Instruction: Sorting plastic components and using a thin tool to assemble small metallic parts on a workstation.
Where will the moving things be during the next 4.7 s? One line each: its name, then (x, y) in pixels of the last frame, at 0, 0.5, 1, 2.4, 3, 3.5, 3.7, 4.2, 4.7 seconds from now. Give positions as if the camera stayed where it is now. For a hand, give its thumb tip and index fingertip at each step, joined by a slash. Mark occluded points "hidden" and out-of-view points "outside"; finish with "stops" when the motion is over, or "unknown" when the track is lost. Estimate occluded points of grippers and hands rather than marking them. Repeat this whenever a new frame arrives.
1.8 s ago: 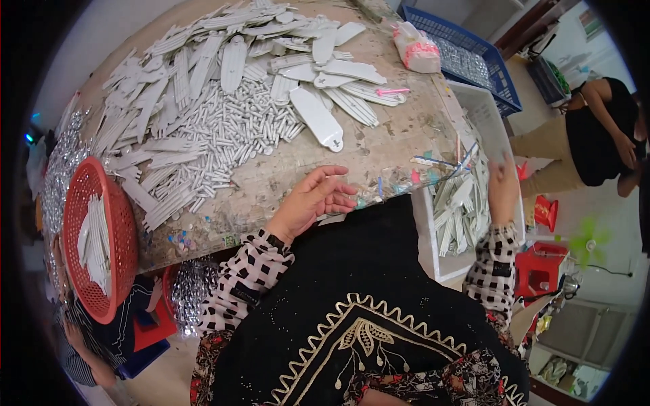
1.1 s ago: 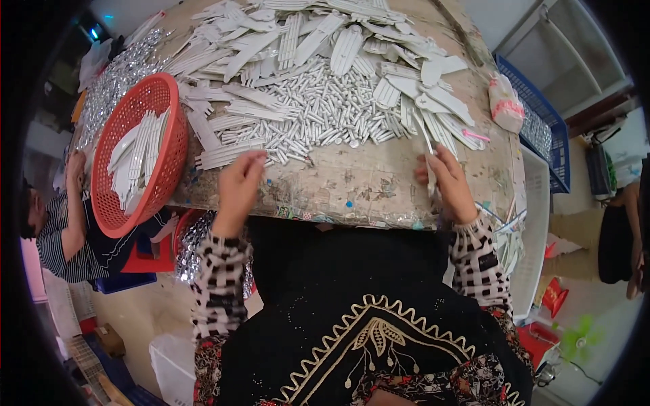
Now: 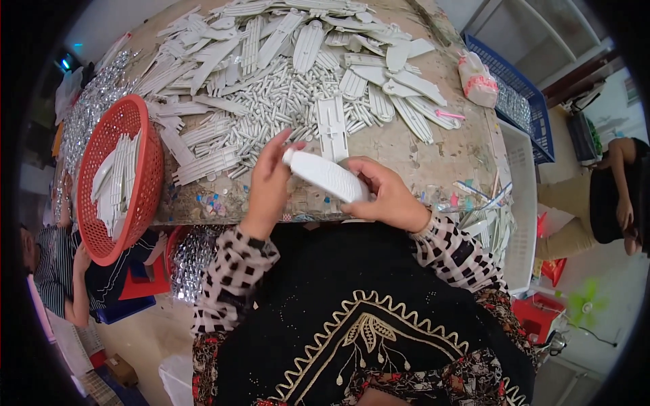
white oval plastic cover: (327, 176) (374, 170) (361, 166) (326, 208) (309, 208) (325, 179) stops
white ribbed plastic base: (332, 128) (322, 173) (349, 188) (318, 206) (299, 213) hidden hidden hidden hidden
small white plastic roller: hidden hidden hidden (337, 179) (325, 166) (329, 173) (329, 173) (331, 172) hidden
left hand: (297, 152)/(296, 132) (298, 118)/(336, 108) (337, 149)/(348, 125) (331, 211)/(328, 201) (321, 193)/(321, 189) (322, 193)/(311, 187) stops
right hand: (348, 208)/(338, 165) (377, 211)/(370, 167) (370, 210)/(372, 160) (362, 160)/(359, 156) (359, 142)/(359, 136) (341, 168)/(343, 161) (342, 171)/(341, 164) (329, 162)/(329, 151) (310, 140)/(322, 150)

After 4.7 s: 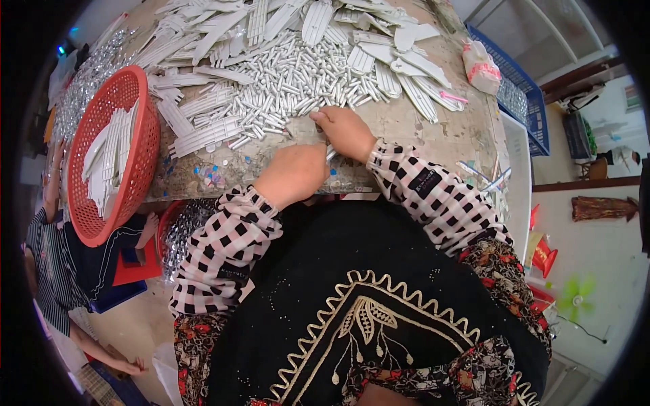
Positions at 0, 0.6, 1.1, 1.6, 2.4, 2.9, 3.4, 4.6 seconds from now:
white oval plastic cover: (328, 155) (360, 135) (577, 170) (483, 158) (484, 230) hidden hidden hidden
white ribbed plastic base: hidden (363, 139) (578, 174) (491, 159) hidden hidden hidden hidden
left hand: (324, 166)/(314, 158) (368, 102)/(372, 103) (380, 142)/(392, 154) (369, 134)/(392, 149) (374, 141)/(391, 153) (377, 162)/(392, 159) (364, 179)/(376, 168) (280, 286)/(281, 285)
right hand: (313, 113)/(324, 125) (367, 180)/(355, 174) (532, 190)/(530, 185) (496, 183)/(496, 187) (512, 206)/(517, 205) (494, 135)/(498, 137) (460, 140)/(458, 135) (352, 162)/(350, 162)

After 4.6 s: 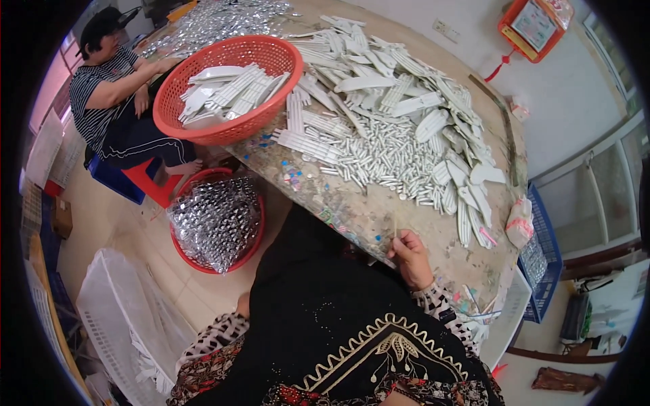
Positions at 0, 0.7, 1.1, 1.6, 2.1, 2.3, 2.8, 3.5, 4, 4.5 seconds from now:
thin wooden skewer: (395, 229) (391, 225) (393, 222) (400, 225) (397, 222) (283, 229) (217, 242) (229, 229) (277, 240) (272, 249)
left hand: (258, 296)/(258, 296) (279, 322)/(276, 324) (277, 318)/(272, 319) (265, 303)/(258, 296) (258, 304)/(255, 298) (256, 310)/(254, 304) (251, 308)/(250, 302) (247, 310)/(249, 303) (252, 298)/(256, 290) (258, 298)/(265, 289)
right hand: (395, 240)/(393, 239) (395, 246)/(392, 245) (396, 244)/(393, 242) (401, 240)/(398, 237) (398, 234)/(399, 233) (313, 248)/(313, 242) (247, 258)/(245, 256) (259, 244)/(260, 243) (300, 246)/(301, 242) (296, 250)/(297, 244)

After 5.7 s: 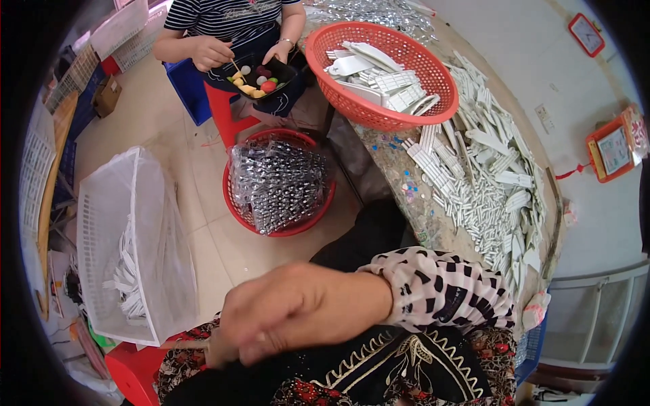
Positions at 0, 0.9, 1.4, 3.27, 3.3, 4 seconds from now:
thin wooden skewer: hidden hidden (344, 233) (303, 139) (304, 138) (273, 66)
left hand: (301, 291)/(307, 280) (296, 281)/(301, 275) (296, 288)/(297, 282) (303, 301)/(302, 299) (303, 302)/(303, 300) (287, 312)/(287, 314)
right hand: (260, 341)/(231, 339) (299, 257)/(283, 244) (362, 228)/(359, 223) (327, 143)/(319, 135) (327, 142)/(319, 135) (286, 64)/(284, 58)

